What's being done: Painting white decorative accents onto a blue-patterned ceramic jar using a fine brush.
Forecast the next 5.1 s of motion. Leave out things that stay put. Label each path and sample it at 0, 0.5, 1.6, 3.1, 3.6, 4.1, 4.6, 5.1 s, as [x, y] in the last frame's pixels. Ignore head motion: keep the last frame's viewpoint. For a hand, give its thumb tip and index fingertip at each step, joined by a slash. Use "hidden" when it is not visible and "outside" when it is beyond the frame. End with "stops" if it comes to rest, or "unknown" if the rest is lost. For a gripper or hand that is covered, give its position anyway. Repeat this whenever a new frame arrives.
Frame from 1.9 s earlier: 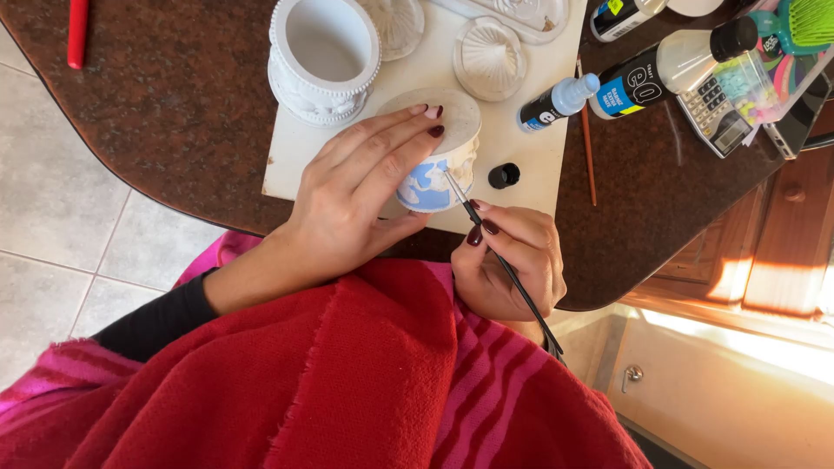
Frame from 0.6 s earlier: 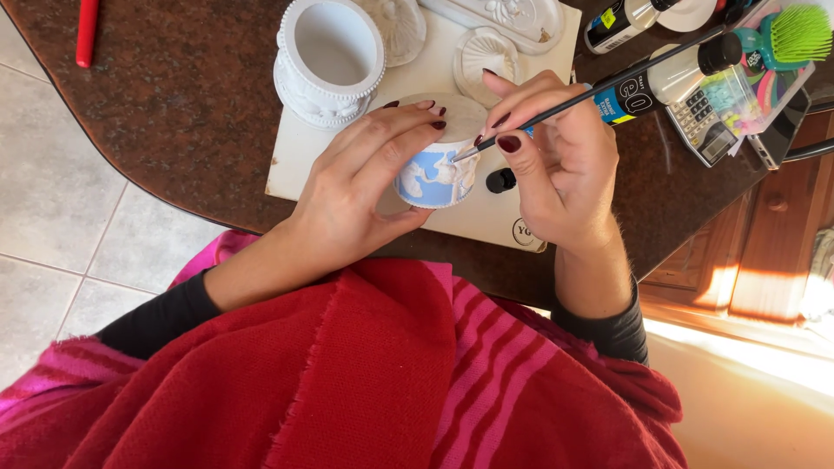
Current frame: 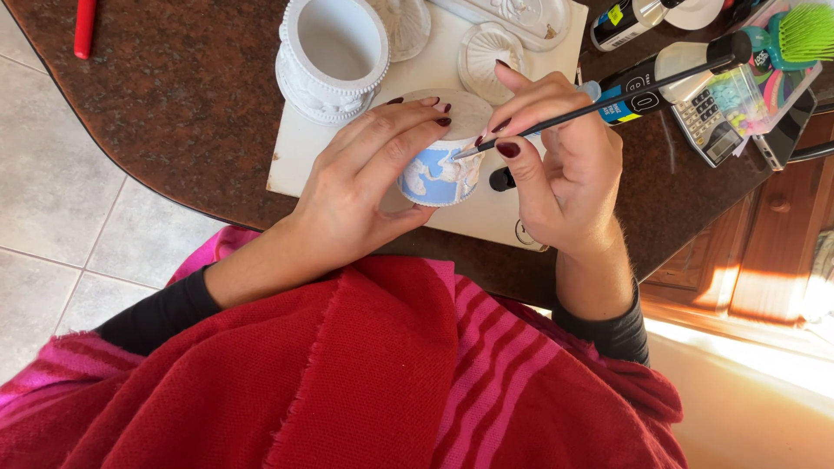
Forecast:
fine black-handled paintbrush: [586, 109] [566, 132] [604, 117] [595, 201] [556, 206] [557, 207] [580, 219] [500, 253]
right hand: [496, 136]/[508, 126] [475, 145]/[484, 141] [507, 138]/[517, 126] [539, 187]/[535, 170] [515, 185]/[508, 175] [515, 187]/[505, 176] [542, 193]/[547, 181] [485, 216]/[502, 221]

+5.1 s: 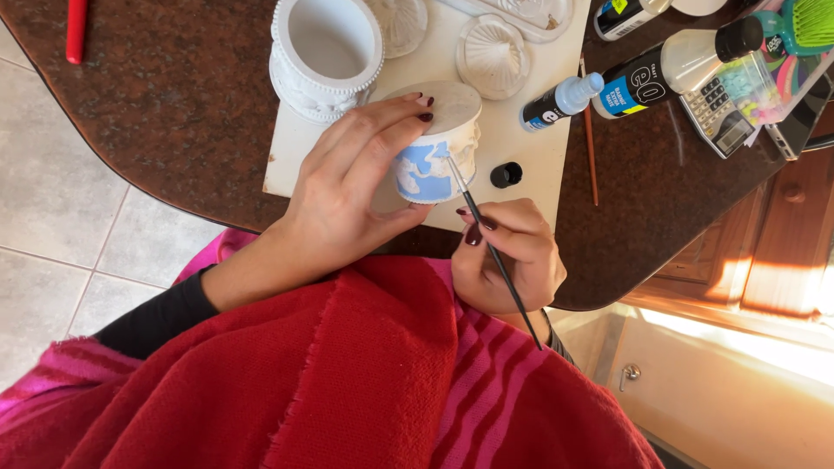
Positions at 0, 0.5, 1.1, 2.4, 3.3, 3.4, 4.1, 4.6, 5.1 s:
fine black-handled paintbrush: [494, 254] [487, 246] [487, 246] [579, 225] [570, 83] [569, 82] [575, 98] [552, 143] [543, 271]
right hand: [479, 216]/[495, 222] [465, 211]/[479, 216] [466, 212]/[479, 217] [558, 202]/[571, 203] [488, 123]/[486, 113] [486, 122]/[483, 115] [472, 128]/[476, 125] [486, 139]/[490, 135] [493, 221]/[514, 212]

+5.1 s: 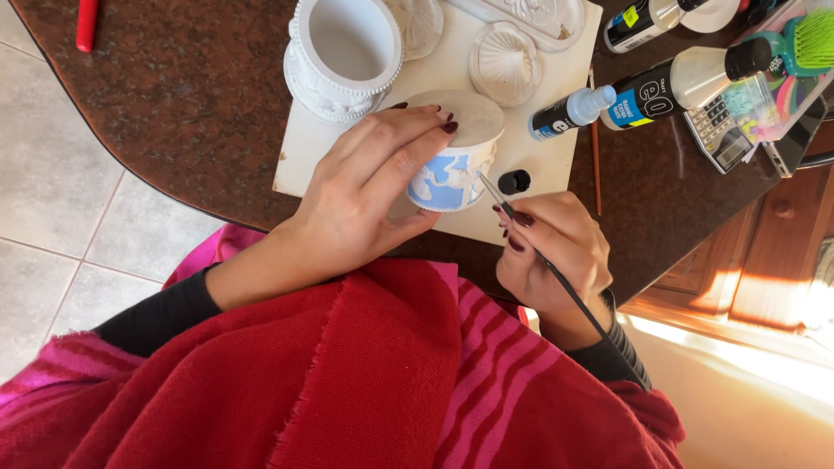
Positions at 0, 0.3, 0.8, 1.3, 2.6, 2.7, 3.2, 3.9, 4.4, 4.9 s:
fine black-handled paintbrush: [558, 275] [537, 274] [533, 269] [535, 270] [534, 270] [539, 270] [593, 208] [589, 207] [587, 210] [630, 237]
right hand: [508, 223]/[530, 215] [490, 217]/[512, 212] [485, 214]/[508, 209] [486, 213]/[508, 207] [484, 210]/[506, 203] [486, 210]/[508, 205] [542, 196]/[544, 176] [535, 194]/[539, 174] [535, 195]/[539, 175] [579, 209]/[588, 188]

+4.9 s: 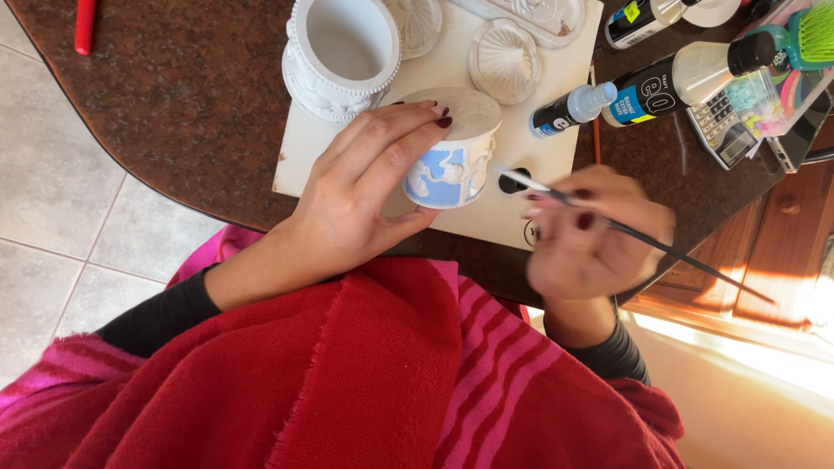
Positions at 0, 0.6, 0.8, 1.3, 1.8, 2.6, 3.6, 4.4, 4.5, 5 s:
blue and white embossed ceramic jar: [450, 149] [459, 175] [454, 169] [453, 164] [451, 156] [442, 151] stops
fine black-handled paintbrush: [632, 233] [543, 161] [532, 171] [679, 203] [652, 212] [642, 215] [518, 260] stops
left hand: [432, 204]/[440, 128] [434, 227]/[448, 142] [432, 220]/[451, 147] [433, 218]/[453, 159] [434, 208]/[454, 145] [441, 198]/[438, 126] stops
right hand: [580, 205]/[589, 184] [469, 215]/[515, 144] [458, 208]/[504, 154] [646, 222]/[681, 182] [616, 194]/[598, 195] [611, 203]/[610, 189] [484, 204]/[499, 208] [482, 203]/[496, 207] [483, 204]/[497, 209] [486, 208]/[497, 214]

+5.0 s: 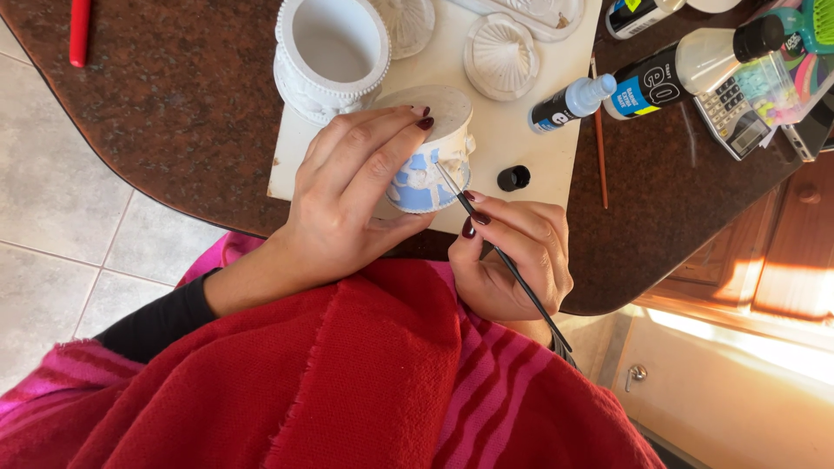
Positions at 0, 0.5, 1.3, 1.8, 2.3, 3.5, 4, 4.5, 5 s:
fine black-handled paintbrush: [504, 258] [537, 254] [568, 77] [559, 86] [559, 93] [588, 95] [588, 105] [560, 152] [643, 142]
right hand: [474, 211]/[484, 218] [515, 209]/[528, 219] [477, 134]/[482, 122] [472, 136]/[478, 129] [472, 138]/[472, 134] [487, 137]/[499, 127] [486, 140]/[499, 128] [462, 162]/[471, 156] [537, 155]/[557, 141]

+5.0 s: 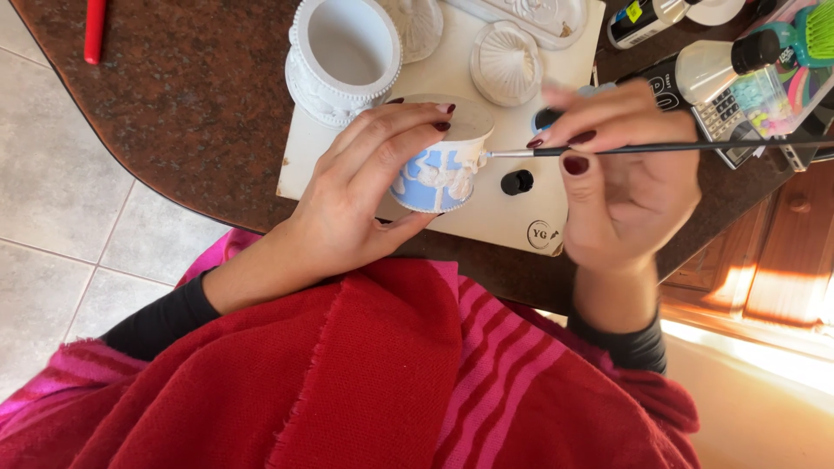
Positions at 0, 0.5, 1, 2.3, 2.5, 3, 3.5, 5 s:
fine black-handled paintbrush: [652, 147] [584, 161] [587, 159] [591, 172] [591, 168] [512, 239] [489, 237] [499, 234]
right hand: [549, 157]/[569, 145] [525, 156]/[545, 152] [523, 153]/[542, 149] [526, 156]/[547, 154] [527, 155]/[549, 153] [507, 229]/[508, 218] [487, 222]/[493, 225] [495, 220]/[502, 216]

